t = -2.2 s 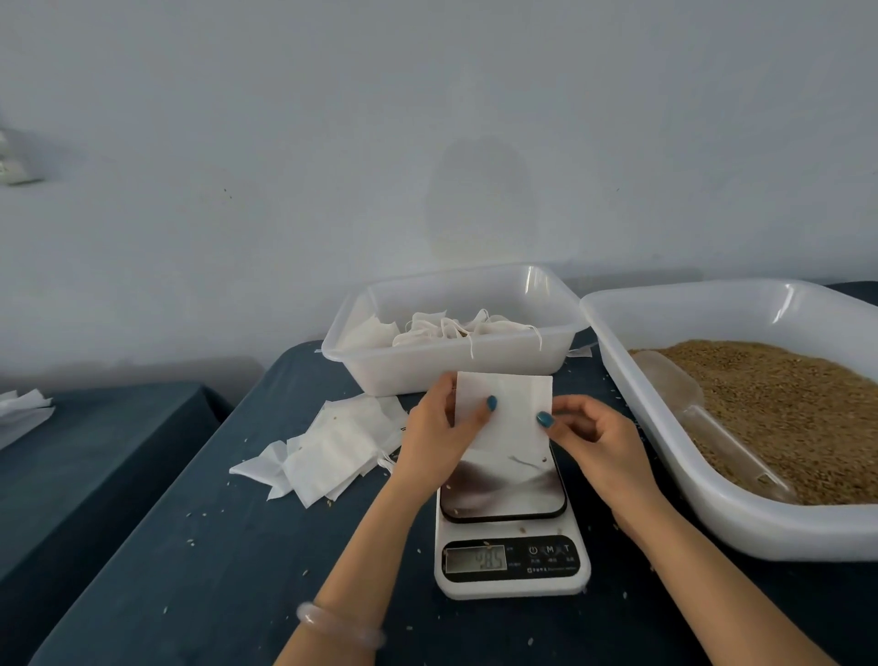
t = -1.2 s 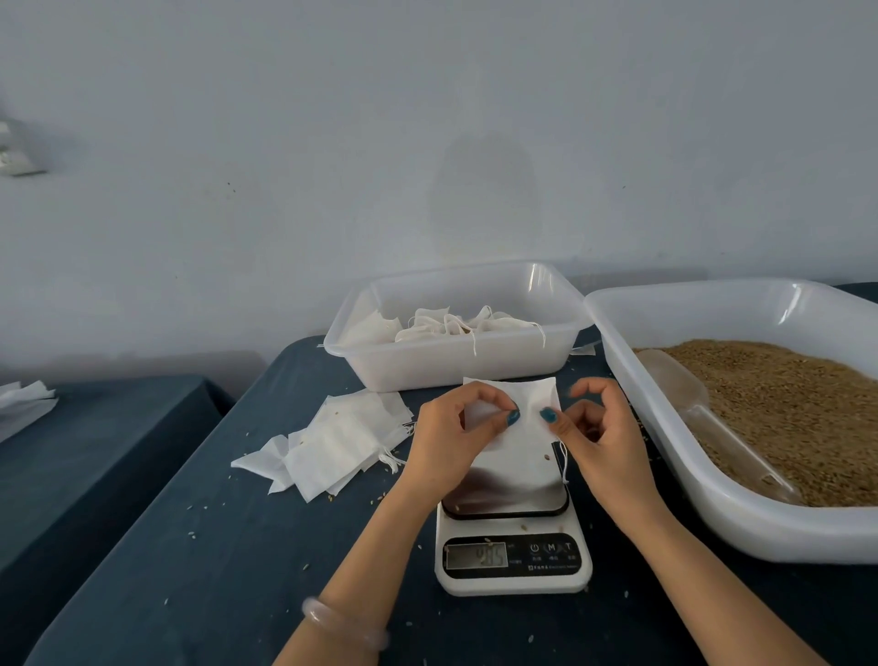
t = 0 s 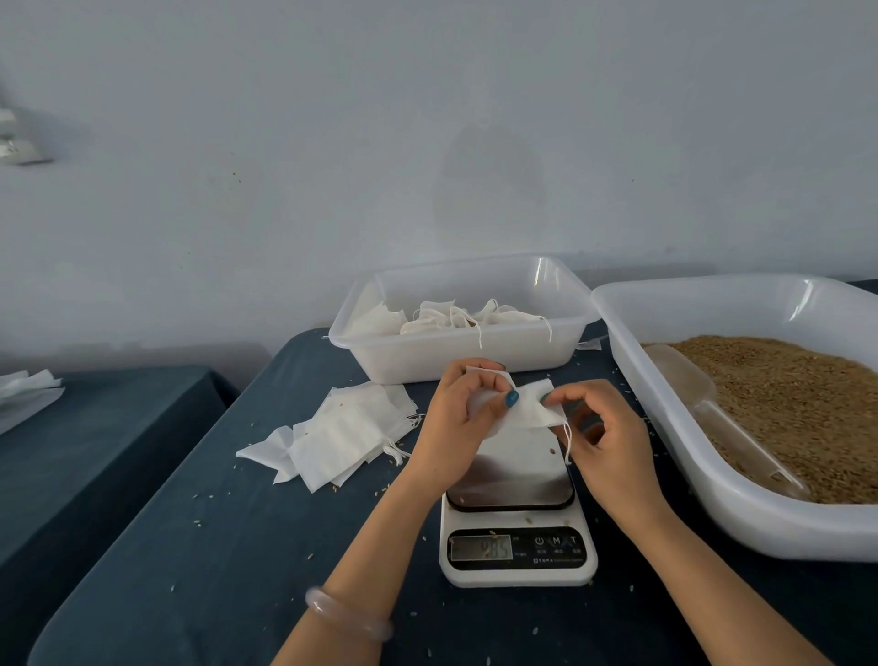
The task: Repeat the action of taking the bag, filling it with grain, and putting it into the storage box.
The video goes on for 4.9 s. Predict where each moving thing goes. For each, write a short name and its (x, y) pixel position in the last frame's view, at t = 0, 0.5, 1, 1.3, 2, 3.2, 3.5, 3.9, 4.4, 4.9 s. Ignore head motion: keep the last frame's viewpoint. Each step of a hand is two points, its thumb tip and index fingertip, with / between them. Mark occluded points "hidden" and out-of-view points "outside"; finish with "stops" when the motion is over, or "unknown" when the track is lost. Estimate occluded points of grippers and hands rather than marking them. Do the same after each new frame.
white drawstring bag: (521, 408) (516, 395) (520, 404) (518, 415) (518, 417) (493, 401) (480, 394) stops
clear plastic scoop: (704, 402) (704, 402) (704, 402) (704, 402) (704, 402) (704, 402) (704, 402) (705, 407) (786, 424) (738, 388)
left hand: (508, 395)/(514, 392) (489, 376)/(491, 385) (503, 386)/(494, 395) (552, 431)/(518, 396) (540, 443)/(525, 389) (515, 421)/(498, 392) (504, 410)/(490, 381) (501, 410)/(480, 384) stops
right hand: (548, 424)/(544, 403) (549, 415)/(567, 416) (539, 421)/(544, 427) (539, 426)/(536, 417) (528, 431)/(527, 410) (558, 410)/(555, 391) (673, 342)/(685, 337) (732, 421)/(741, 422) (806, 433)/(821, 444) (732, 414)/(762, 439)

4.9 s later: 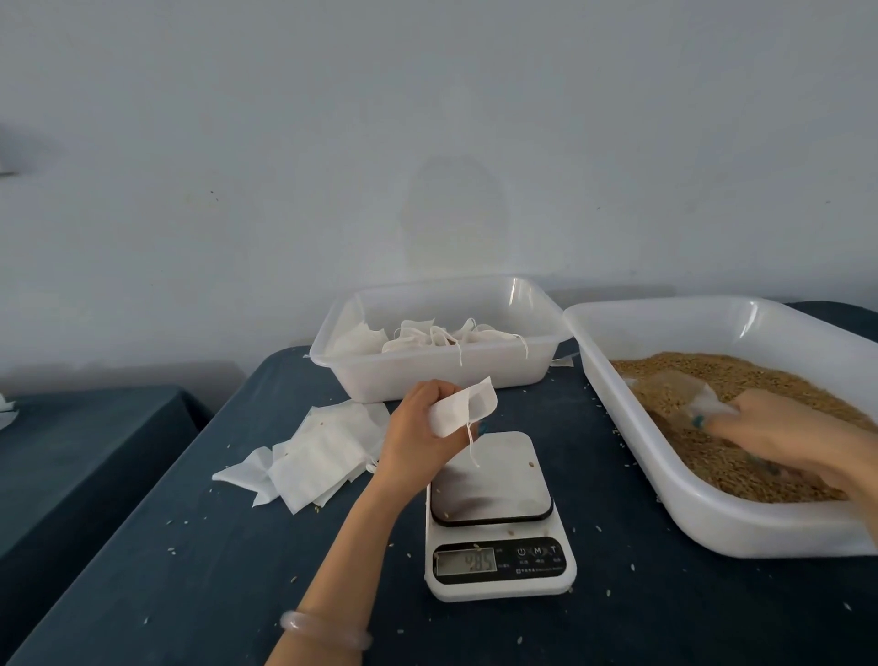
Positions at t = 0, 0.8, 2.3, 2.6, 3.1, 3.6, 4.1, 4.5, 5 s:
white drawstring bag: (458, 411) (454, 404) (448, 418) (454, 421) (455, 416) (451, 414) (452, 412) (442, 412) (454, 428)
clear plastic scoop: (697, 401) (622, 360) (537, 369) (534, 367) (538, 352) (548, 343) (557, 352) (605, 334) (674, 423)
left hand: (480, 426)/(460, 401) (481, 413)/(465, 398) (464, 426)/(446, 409) (473, 430)/(457, 409) (482, 428)/(464, 401) (476, 422)/(463, 402) (474, 419)/(463, 403) (442, 395)/(467, 407) (451, 394)/(463, 389)
right hand: (693, 426)/(720, 448) (638, 386)/(645, 383) (574, 358)/(550, 340) (569, 351)/(544, 335) (572, 334)/(547, 315) (584, 327)/(563, 308) (594, 338)/(572, 329) (625, 348)/(625, 345) (691, 432)/(689, 432)

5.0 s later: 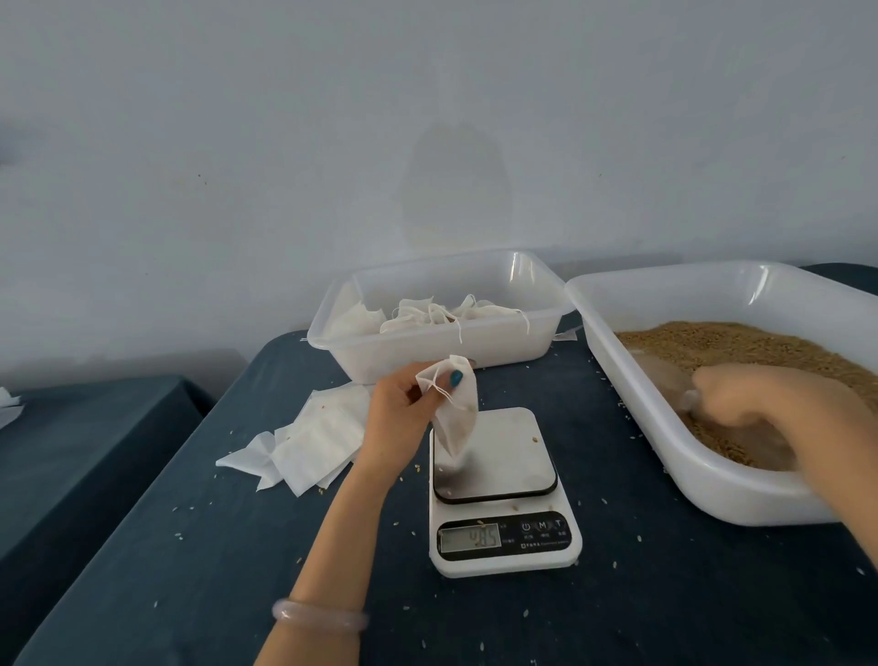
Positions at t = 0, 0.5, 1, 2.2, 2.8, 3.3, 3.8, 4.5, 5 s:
white drawstring bag: (454, 406) (473, 420) (473, 426) (479, 428) (472, 417) (380, 269) hidden hidden hidden
left hand: (450, 372)/(462, 367) (466, 379)/(462, 355) (444, 377)/(445, 361) (455, 393)/(444, 383) (457, 372)/(442, 362) (358, 260)/(387, 248) (386, 313)/(377, 337) (359, 424)/(347, 403) (341, 423)/(334, 408)
right hand: (698, 402)/(697, 402) (675, 373)/(715, 388) (525, 388)/(529, 401) (552, 400)/(559, 430) stops

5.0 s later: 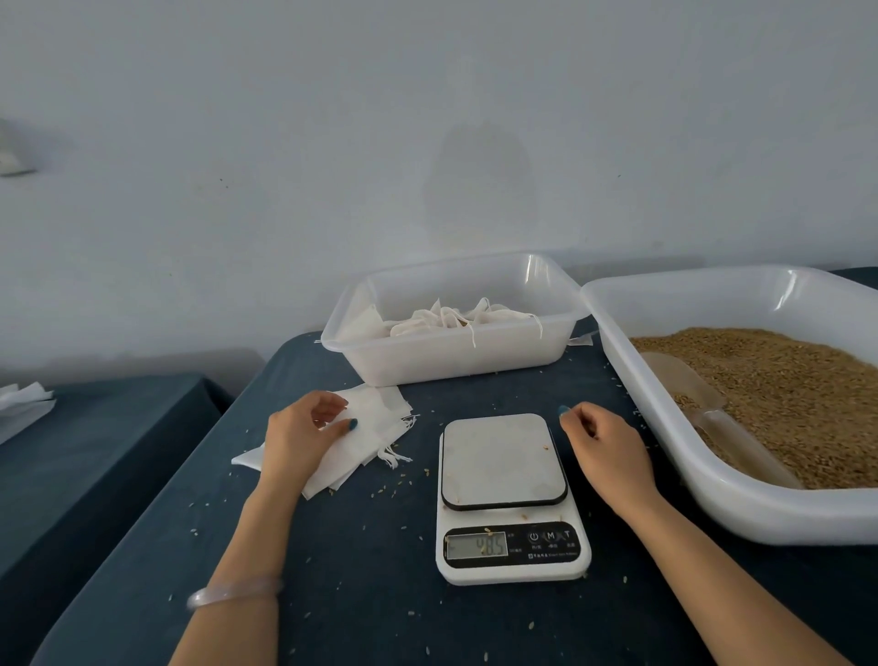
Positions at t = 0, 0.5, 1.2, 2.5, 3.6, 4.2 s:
white drawstring bag: (346, 442) (346, 442) (370, 420) (505, 417) (501, 409) (500, 424)
left hand: (352, 425)/(346, 409) (337, 401)/(340, 405) (373, 378)/(366, 379) (491, 393)/(484, 383) (454, 359)/(487, 380) (519, 455)/(511, 394)
right hand: (561, 411)/(568, 439) (561, 411)/(567, 440) (559, 404)/(562, 429) (543, 402)/(563, 397) (528, 417)/(523, 413) (529, 444)/(529, 439)

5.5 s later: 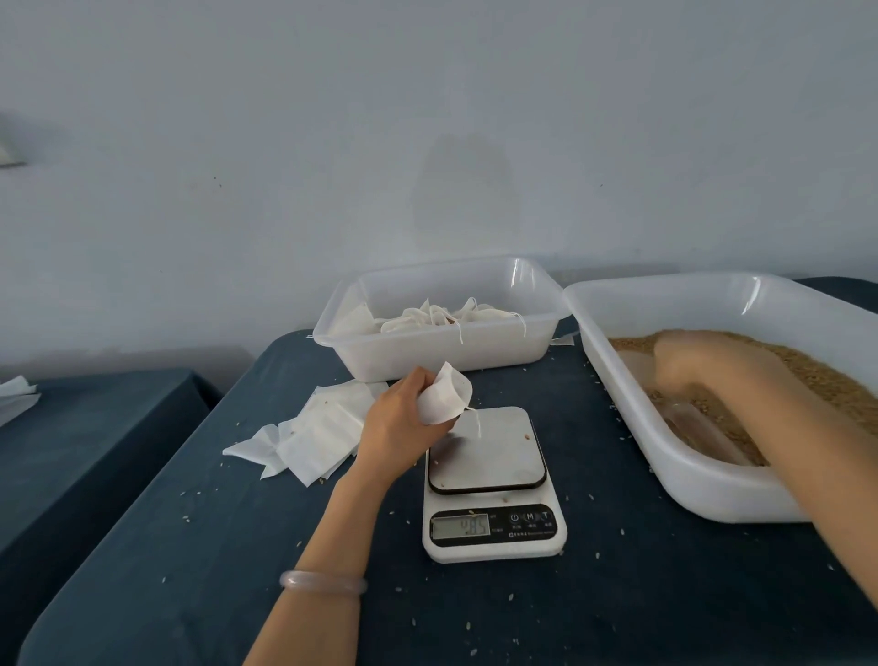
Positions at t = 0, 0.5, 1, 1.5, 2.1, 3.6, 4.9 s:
clear plastic scoop: (665, 400) (658, 376) (698, 362) (650, 368) (656, 341) (527, 346) (534, 344)
left hand: (454, 413)/(436, 396) (454, 416)/(437, 395) (451, 419)/(435, 398) (453, 418)/(437, 398) (453, 403)/(436, 383) (467, 414)/(456, 386) (475, 420)/(462, 392)
right hand: (668, 372)/(674, 368) (647, 393)/(664, 395) (691, 382)/(704, 338) (660, 384)/(644, 360) (642, 345)/(658, 359) (556, 326)/(523, 316) (561, 326)/(530, 313)

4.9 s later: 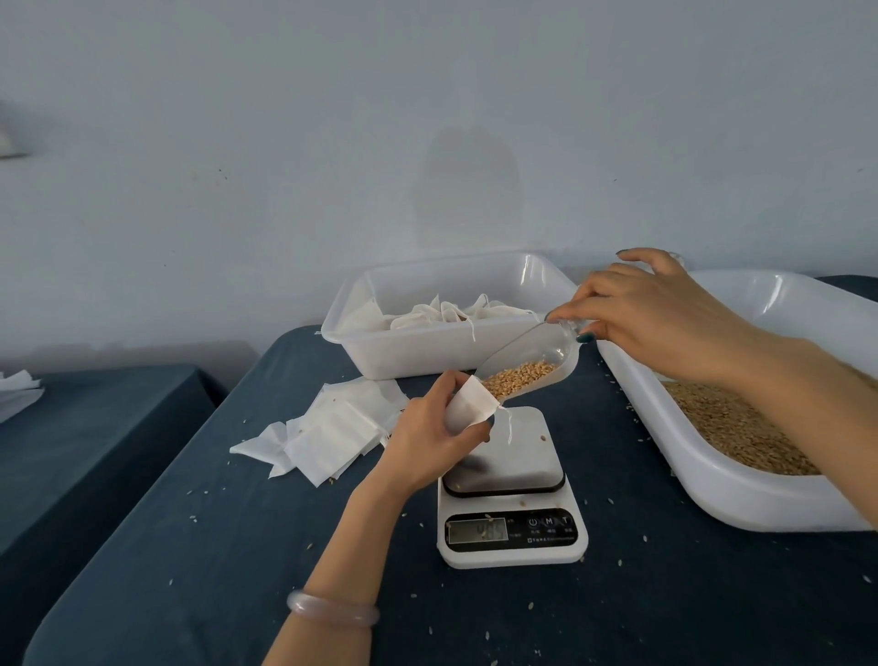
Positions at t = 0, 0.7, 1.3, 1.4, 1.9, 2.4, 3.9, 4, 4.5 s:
white drawstring bag: (469, 405) (459, 403) (458, 398) (471, 402) (482, 422) (475, 425) (423, 346) (389, 311) (383, 323)
clear plastic scoop: (556, 343) (614, 313) (692, 396) (690, 397) (703, 405) stops
left hand: (491, 421)/(477, 392) (472, 385)/(476, 387) (444, 373)/(464, 359) (454, 377)/(472, 365) (455, 374)/(462, 358) (396, 378)/(411, 376) (402, 324)/(411, 313) (358, 290)/(375, 279) (359, 313)/(379, 310)
right hand: (582, 325)/(549, 310) (647, 316)/(625, 299) (711, 399)/(726, 402) (690, 375)/(706, 383) (541, 384)/(535, 388) (574, 406)/(579, 428) (565, 415)/(581, 441) stops

